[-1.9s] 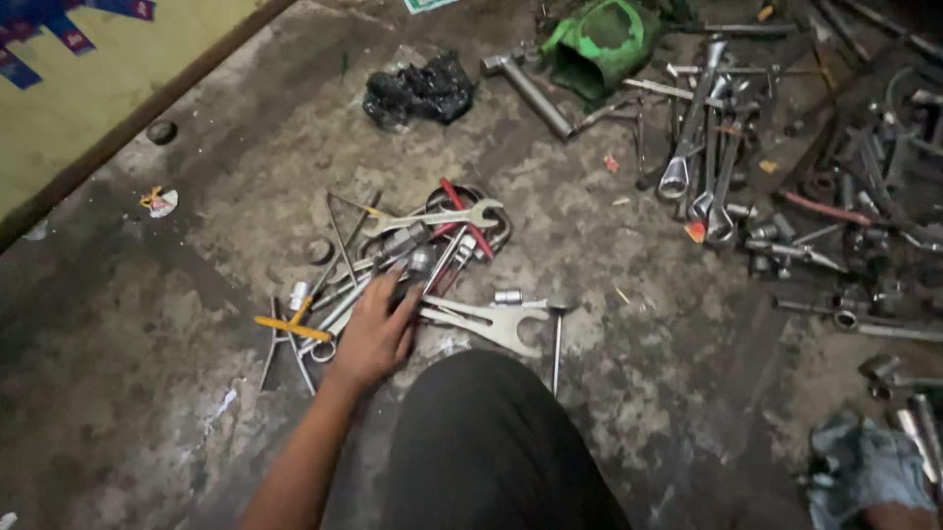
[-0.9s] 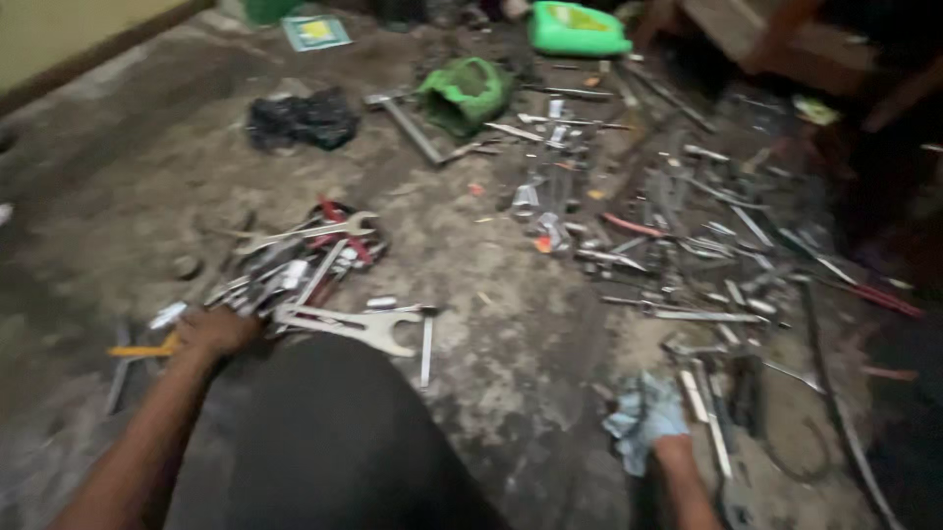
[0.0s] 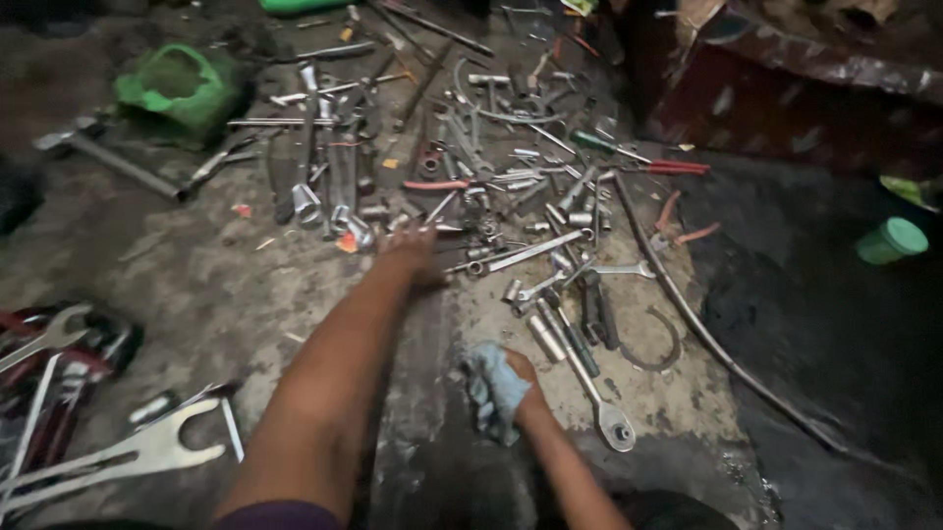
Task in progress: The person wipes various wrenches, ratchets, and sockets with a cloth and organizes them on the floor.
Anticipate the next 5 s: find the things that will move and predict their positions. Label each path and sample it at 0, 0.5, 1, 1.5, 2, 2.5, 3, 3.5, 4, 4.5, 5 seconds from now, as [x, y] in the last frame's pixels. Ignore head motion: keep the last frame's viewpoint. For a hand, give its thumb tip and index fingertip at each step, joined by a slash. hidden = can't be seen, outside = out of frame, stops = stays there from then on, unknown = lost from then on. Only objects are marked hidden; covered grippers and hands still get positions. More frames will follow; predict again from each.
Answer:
light blue cloth: [494, 389] [504, 381] [501, 381] [525, 377] [521, 365] [518, 363] [503, 376] [535, 356] [547, 362] [535, 378] [498, 377]
long silver deep socket: [545, 339] [545, 339] [545, 339] [545, 339] [545, 339] [545, 339] [545, 339] [555, 314] [393, 444] stops
tubular box spanner: [395, 249] [397, 262] [308, 284] [334, 294] [341, 304] [290, 293] [298, 306] stops
wire ring with keys: hidden [417, 236] [376, 268] [376, 272] [365, 282] [340, 272] [386, 275] [372, 275] [365, 286] stops
left hand: [443, 276]/[435, 218] [378, 276]/[377, 261] [288, 304]/[264, 275] [347, 338]/[312, 277] [333, 315]/[319, 305] [286, 305]/[261, 283] [378, 286]/[370, 248] [379, 296]/[371, 271] [454, 371]/[459, 356] [450, 368]/[440, 342] [481, 383]/[472, 356]
right hand: [482, 357]/[472, 364] [500, 346]/[494, 354] [498, 343]/[493, 355] [522, 341]/[515, 347] [522, 332]/[510, 338] [512, 339]/[505, 343] [498, 357]/[501, 358] [540, 338]/[556, 336] [564, 356]/[565, 334] [546, 351]/[560, 356] [519, 340]/[514, 349]

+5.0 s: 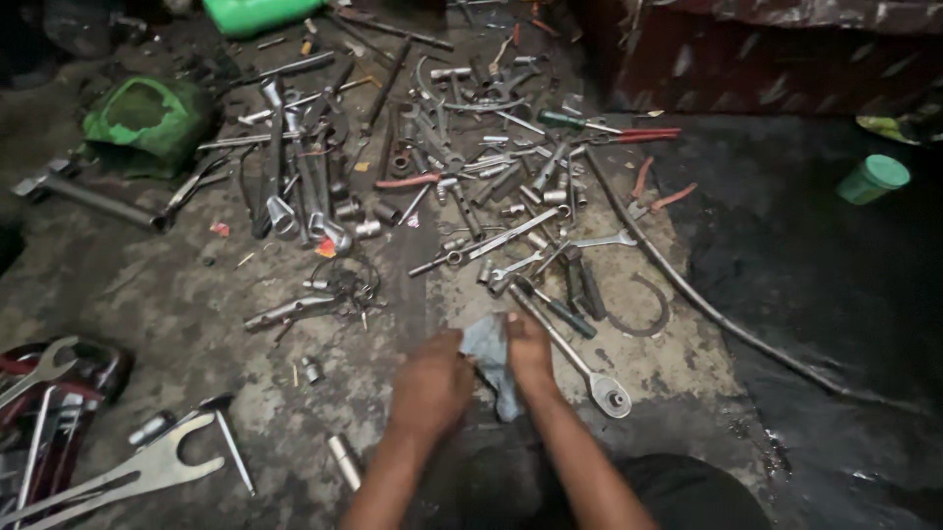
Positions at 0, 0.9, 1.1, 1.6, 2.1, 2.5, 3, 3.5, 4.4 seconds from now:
light blue cloth: [489, 358] [477, 330] [461, 322] [468, 325] [481, 346] [479, 330] [481, 337] [471, 342] [489, 343]
small slim socket: hidden [481, 336] [485, 330] [483, 327] [489, 322] [486, 327] [484, 327] [470, 319] [465, 328]
left hand: [468, 364]/[457, 339] [470, 357]/[462, 330] [461, 344]/[448, 324] [468, 335]/[459, 323] [472, 328]/[468, 330] [476, 331]/[470, 317] [490, 345]/[476, 327] [465, 309]/[460, 334] [452, 320]/[454, 313]
right hand: [509, 320]/[505, 330] [479, 335]/[487, 316] [480, 334]/[483, 320] [483, 325]/[483, 317] [490, 319]/[488, 323] [492, 314]/[487, 320] [491, 320]/[481, 324] [474, 322]/[472, 312] [502, 315]/[504, 312]

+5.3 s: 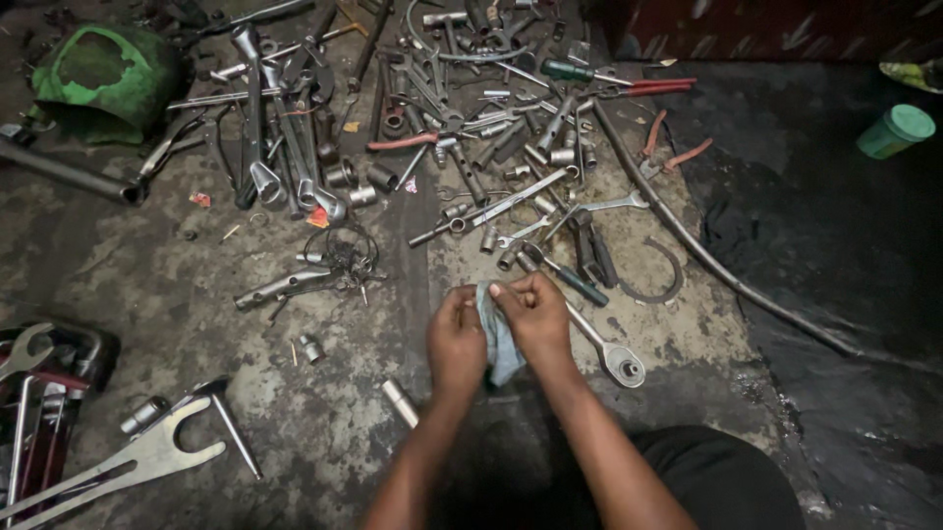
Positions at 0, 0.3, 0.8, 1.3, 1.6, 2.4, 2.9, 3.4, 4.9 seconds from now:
light blue cloth: [500, 336] [500, 335] [497, 328] [467, 326] [482, 327] [539, 279] [494, 294] [488, 295] [518, 305]
left hand: [471, 308]/[478, 295] [481, 300]/[477, 297] [473, 299]/[489, 293] [453, 281]/[472, 289] [458, 278]/[482, 290] [492, 296]/[483, 279] [484, 302]/[479, 292] [485, 306]/[480, 296] [288, 230]/[300, 211]
right hand: [494, 290]/[507, 297] [500, 285]/[506, 287] [503, 286]/[502, 296] [487, 306]/[479, 292] [502, 300]/[490, 292] [587, 270]/[569, 255] [504, 292]/[490, 276] [500, 293]/[491, 287] [545, 268]/[525, 268]

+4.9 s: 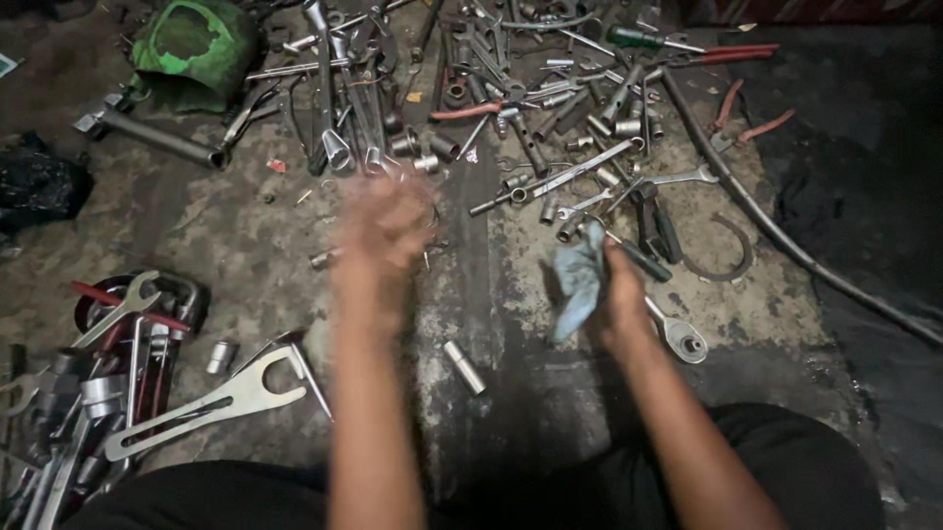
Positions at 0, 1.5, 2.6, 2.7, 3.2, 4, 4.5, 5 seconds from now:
light blue cloth: [578, 281] [620, 236] [489, 225] [506, 254] [541, 274] [537, 269] [553, 269] [548, 284]
long silver deep socket: [464, 367] [464, 367] [575, 245] [569, 245] [559, 244] [558, 261] [574, 253] [561, 254]
left hand: [372, 191]/[378, 174] [646, 282]/[636, 252] [486, 235]/[479, 223] [489, 227]/[485, 218] [534, 259]/[528, 217] [528, 252]/[510, 229] [558, 285]/[540, 251] [538, 301]/[543, 256]
right hand: [609, 245]/[587, 244] [462, 368]/[474, 339] [592, 243]/[569, 239] [583, 245]/[566, 244] [570, 254]/[545, 238] [555, 275]/[551, 271] [573, 251]/[573, 258] [572, 255]/[558, 239]

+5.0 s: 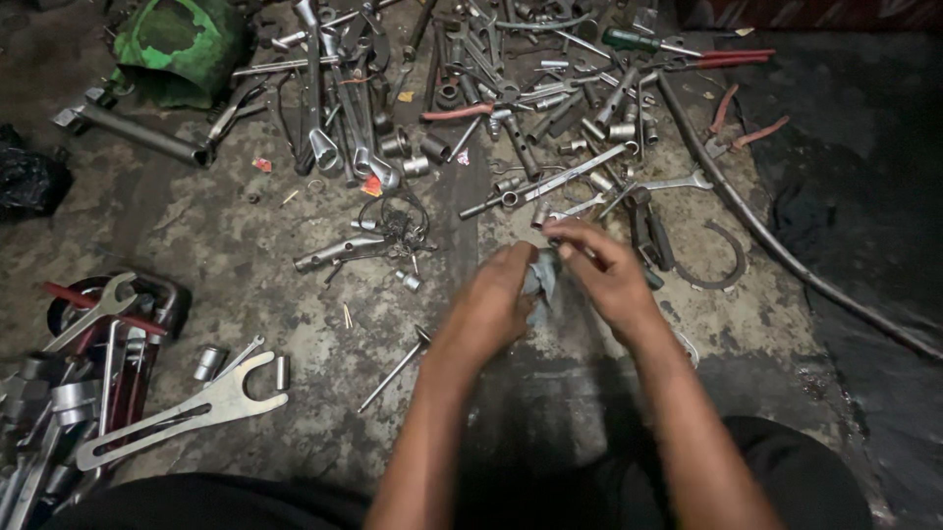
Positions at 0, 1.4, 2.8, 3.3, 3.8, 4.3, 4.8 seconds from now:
light blue cloth: [541, 284] [526, 304] [516, 300] [513, 296] [546, 267] [551, 273] [492, 244]
left hand: [531, 302]/[535, 256] [505, 242]/[510, 252] [486, 271]/[500, 269] [477, 244]/[484, 254] [532, 283]/[515, 270] [531, 254]/[549, 255] [530, 253]/[524, 254]
right hand: [566, 256]/[552, 239] [528, 272]/[528, 262] [542, 252]/[536, 265] [537, 288]/[507, 268] [569, 246]/[572, 223] [618, 228]/[625, 192] [557, 259]/[530, 261]

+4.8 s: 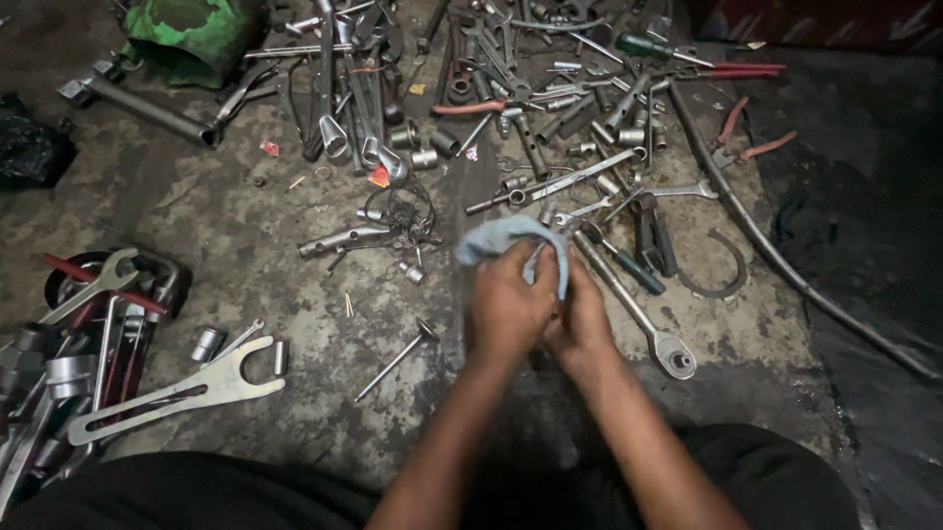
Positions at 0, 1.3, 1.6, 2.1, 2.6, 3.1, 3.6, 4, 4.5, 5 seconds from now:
light blue cloth: [511, 243] [622, 264] [591, 254] [607, 260] [599, 249] [572, 239] [454, 169] [572, 267] [556, 247] [566, 254]
short chrome socket adapter: [411, 271] [411, 271] [411, 271] [411, 271] [411, 271] [411, 271] [559, 246] [599, 270] [592, 273] hidden
left hand: [550, 254]/[542, 255] [631, 275]/[617, 280] [619, 268]/[606, 276] [636, 265]/[623, 285] [624, 256]/[615, 269] [606, 240]/[603, 258] [468, 194]/[495, 211] [550, 246]/[569, 271] [556, 281]/[547, 228] [558, 260]/[557, 245]
right hand: [571, 262]/[544, 263] [427, 357]/[416, 336] [518, 298]/[521, 295] [441, 334]/[405, 342] [452, 327]/[441, 330] [428, 285]/[451, 264] [575, 262]/[568, 262] [592, 269]/[599, 266] [578, 280]/[579, 266] [574, 285]/[570, 270]

